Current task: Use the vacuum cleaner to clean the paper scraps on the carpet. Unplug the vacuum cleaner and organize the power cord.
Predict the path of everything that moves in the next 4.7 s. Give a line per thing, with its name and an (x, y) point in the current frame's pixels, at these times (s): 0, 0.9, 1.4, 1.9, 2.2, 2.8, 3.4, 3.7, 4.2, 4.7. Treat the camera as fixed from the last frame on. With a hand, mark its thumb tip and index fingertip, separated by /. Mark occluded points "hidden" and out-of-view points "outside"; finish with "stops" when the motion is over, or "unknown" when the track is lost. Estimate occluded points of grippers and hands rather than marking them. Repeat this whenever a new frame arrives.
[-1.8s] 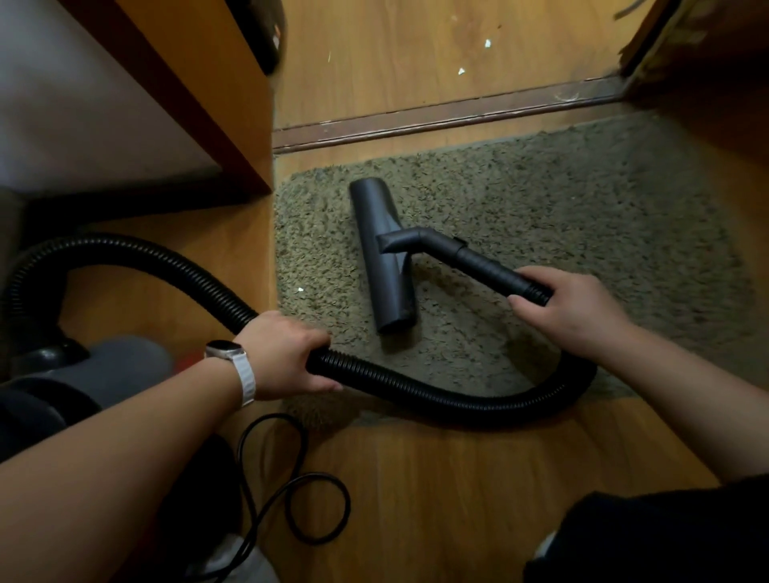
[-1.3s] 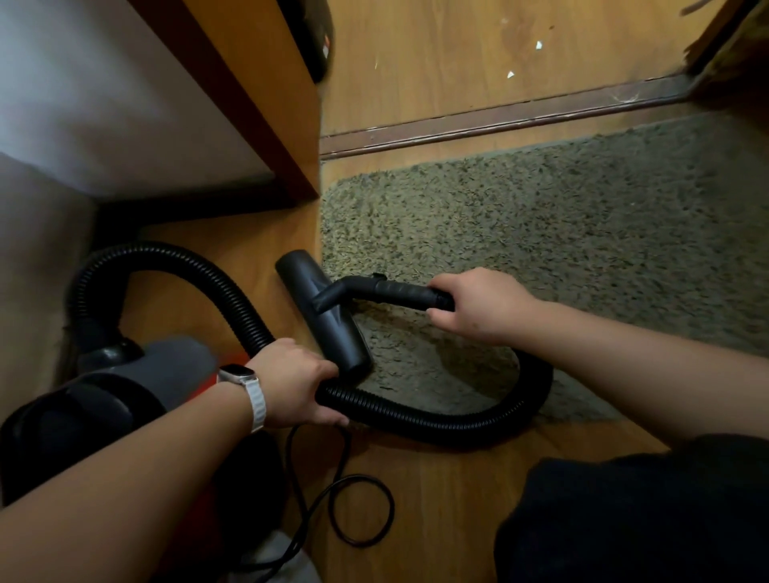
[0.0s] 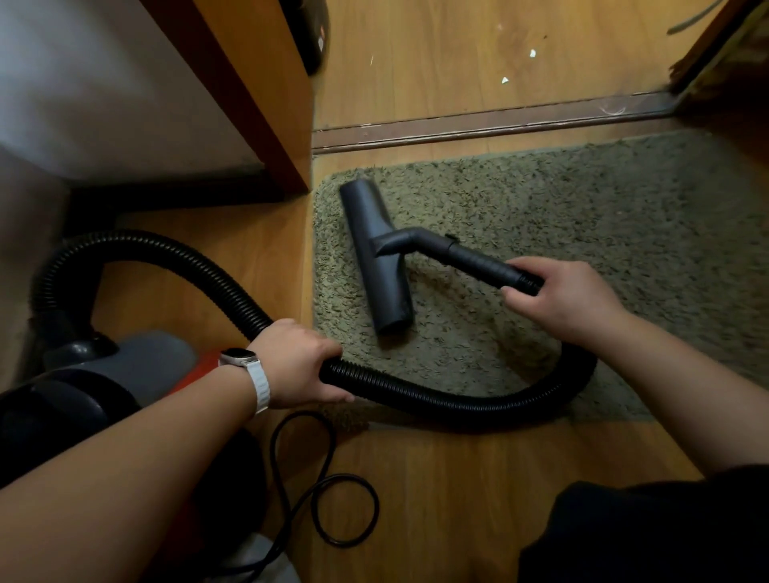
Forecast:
black vacuum hose with floor nozzle: (421, 400) (456, 403) (381, 339) stops
left hand: (356, 394)/(322, 365) (394, 373)/(371, 340) (315, 331)/(312, 292) outside outside (111, 556)/(42, 502) outside outside unknown
right hand: (503, 288)/(500, 267) (580, 325)/(590, 300) (487, 272)/(471, 240) (89, 361)/(78, 318) outside (2, 574)/(22, 524) outside outside unknown

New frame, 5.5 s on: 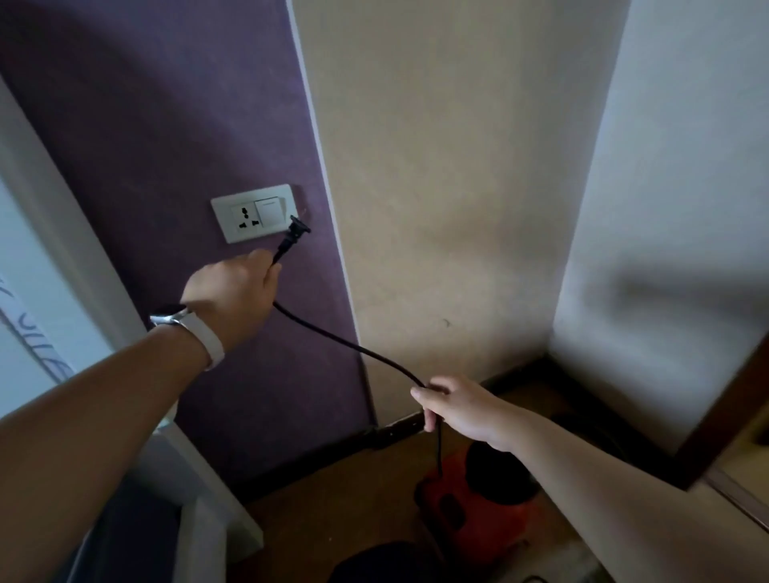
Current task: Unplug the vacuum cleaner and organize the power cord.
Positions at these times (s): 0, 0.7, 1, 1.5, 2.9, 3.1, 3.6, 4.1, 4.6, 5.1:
black power cord with plug: (361, 350) (472, 365) (465, 336) (463, 335) (508, 532) (522, 553) outside outside outside (552, 547)
left hand: (272, 260)/(262, 267) (489, 414)/(481, 427) (433, 358)/(428, 385) (465, 401)/(437, 409) (552, 566)/(535, 516) (550, 573)/(559, 557) outside outside outside (586, 555)/(582, 550)
right hand: (411, 387)/(428, 420) (484, 396)/(514, 435) (513, 424)/(538, 470) (510, 480)/(516, 519) (544, 505)/(535, 521) (555, 520)/(550, 538) outside outside outside (589, 541)/(589, 541)

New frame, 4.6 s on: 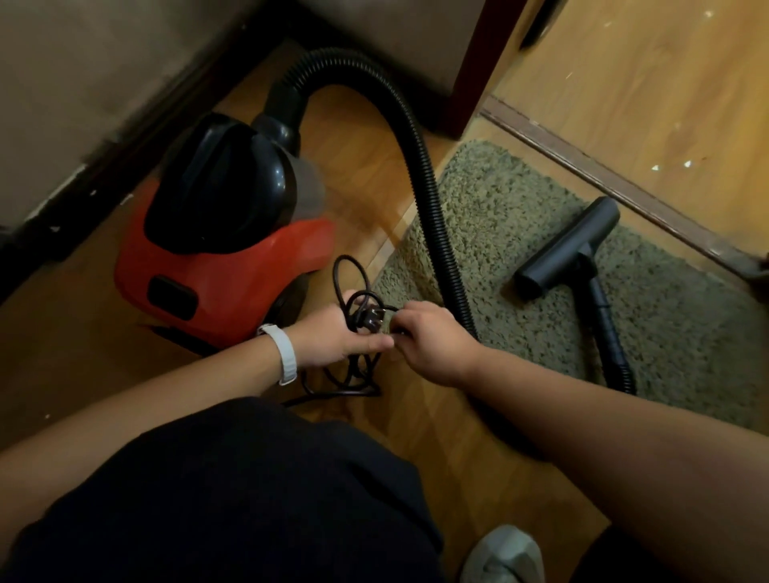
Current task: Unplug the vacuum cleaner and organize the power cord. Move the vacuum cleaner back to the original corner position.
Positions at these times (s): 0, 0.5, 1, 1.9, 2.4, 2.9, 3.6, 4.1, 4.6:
red and black canister vacuum cleaner: (222, 234) (222, 234) (235, 259) (247, 262) (252, 265) (272, 221) hidden hidden hidden
black vacuum hose with floor nozzle: (447, 276) (447, 276) (447, 276) (430, 282) (439, 205) outside hidden hidden hidden
black power cord with plug: (362, 319) (340, 234) (242, 125) (251, 145) (224, 138) outside hidden hidden hidden
left hand: (397, 346)/(380, 311) (362, 257)/(354, 255) (244, 132)/(189, 97) (240, 154)/(202, 124) (245, 153)/(233, 150) outside unknown
right hand: (387, 335)/(395, 342) (360, 237)/(360, 237) (333, 155)/(334, 115) (412, 305)/(429, 300) (409, 225)/(420, 216) (532, 89)/(534, 87) unknown

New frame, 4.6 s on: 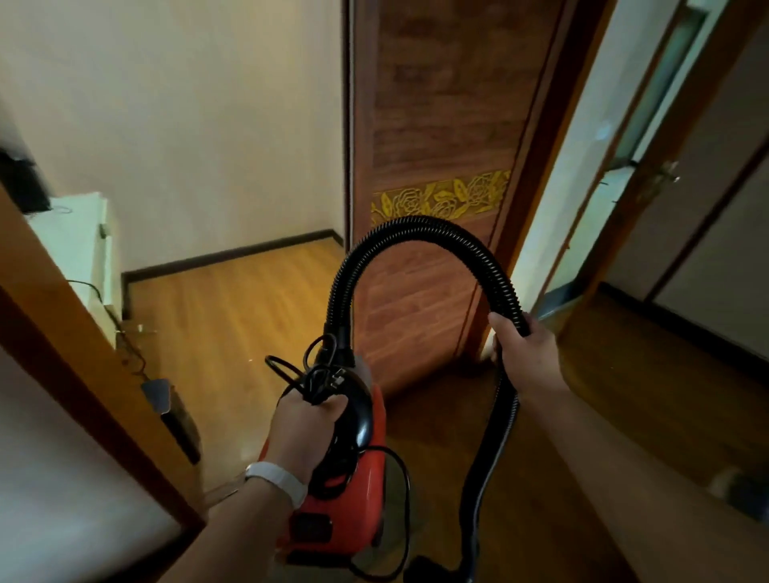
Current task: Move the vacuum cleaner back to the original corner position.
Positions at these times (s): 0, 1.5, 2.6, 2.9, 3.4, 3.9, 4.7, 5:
red and black canister vacuum cleaner: (339, 463) (613, 259) outside outside outside outside outside outside
black vacuum hose with floor nozzle: (508, 315) outside outside outside outside outside outside outside
black power cord with plug: (316, 382) (625, 230) outside outside outside outside outside outside
left hand: (339, 404)/(332, 413) (634, 242)/(631, 245) outside outside outside outside outside outside
right hand: (492, 313)/(494, 328) (763, 243)/(763, 254) outside outside outside outside outside outside

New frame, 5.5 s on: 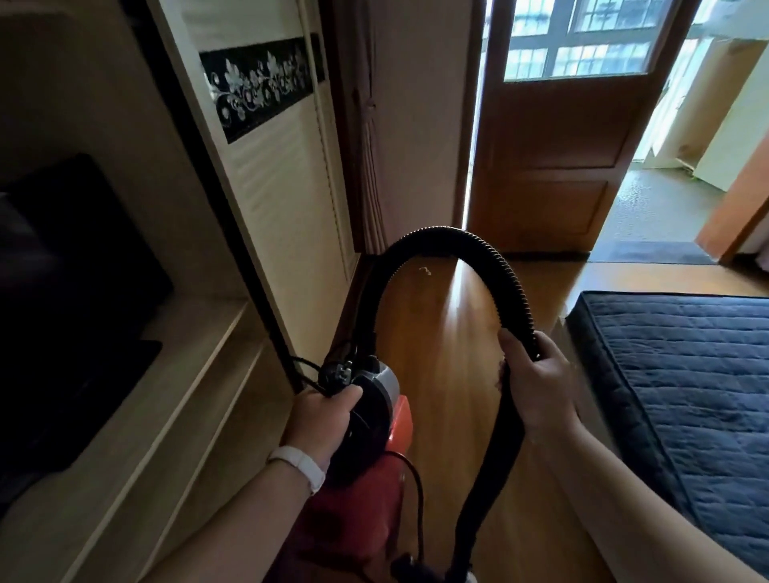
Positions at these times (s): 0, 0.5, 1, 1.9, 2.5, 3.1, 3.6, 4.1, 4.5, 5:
red and black canister vacuum cleaner: (354, 463) (420, 308) (406, 232) (466, 171) (509, 154) (551, 133) (610, 129) (674, 123) (732, 122) outside
black vacuum hose with floor nozzle: (518, 331) (543, 227) (507, 170) (546, 137) (588, 121) (626, 104) (692, 110) (763, 105) outside outside
black power cord with plug: (333, 377) (396, 256) (404, 196) (465, 144) (514, 131) (563, 116) (622, 114) (690, 106) (755, 108) outside
left hand: (357, 390)/(358, 395) (415, 266)/(416, 271) (418, 201)/(415, 214) (475, 151)/(472, 158) (524, 133)/(520, 142) (567, 120)/(567, 121) (627, 119)/(626, 120) (693, 112)/(688, 114) (756, 113)/(753, 115) outside
right hand: (500, 332)/(502, 347) (528, 225)/(531, 238) (497, 169)/(499, 180) (539, 138)/(537, 145) (581, 122)/(580, 130) (621, 105)/(617, 111) (688, 109)/(683, 116) (757, 105)/(750, 112) outside outside

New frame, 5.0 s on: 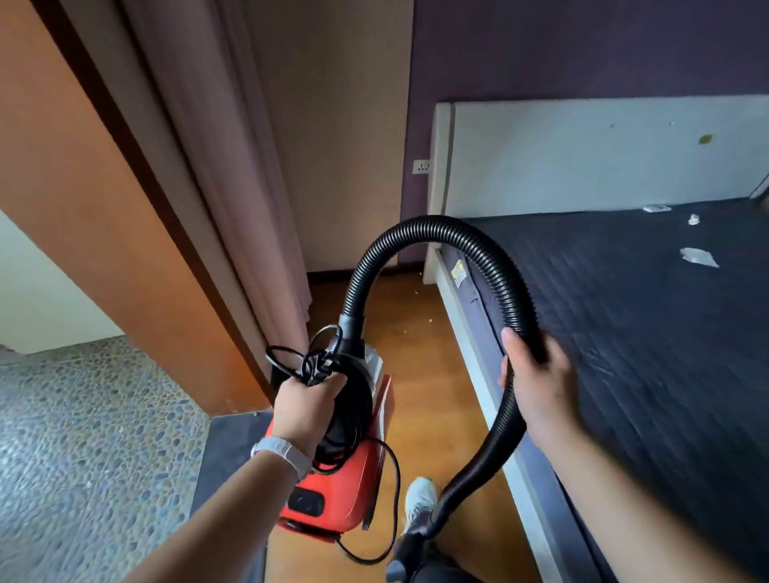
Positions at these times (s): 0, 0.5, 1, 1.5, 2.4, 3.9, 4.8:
red and black canister vacuum cleaner: (339, 445) (366, 291) (387, 235) (379, 202) (393, 226) (398, 271) (401, 263)
black vacuum hose with floor nozzle: (521, 331) (479, 210) (471, 168) (456, 155) (437, 187) (430, 246) (430, 249)
black power cord with plug: (312, 365) (345, 246) (366, 195) (377, 186) (384, 218) (397, 268) (398, 262)
left hand: (340, 375)/(336, 385) (363, 253)/(360, 259) (384, 201)/(379, 209) (388, 190)/(384, 191) (394, 220)/(389, 225) (403, 271)/(402, 271) (400, 262)/(399, 262)
right hand: (506, 330)/(509, 353) (470, 212)/(472, 228) (462, 167)/(464, 177) (448, 157)/(451, 165) (432, 190)/(434, 194) (424, 251)/(427, 249) (423, 256)/(426, 255)

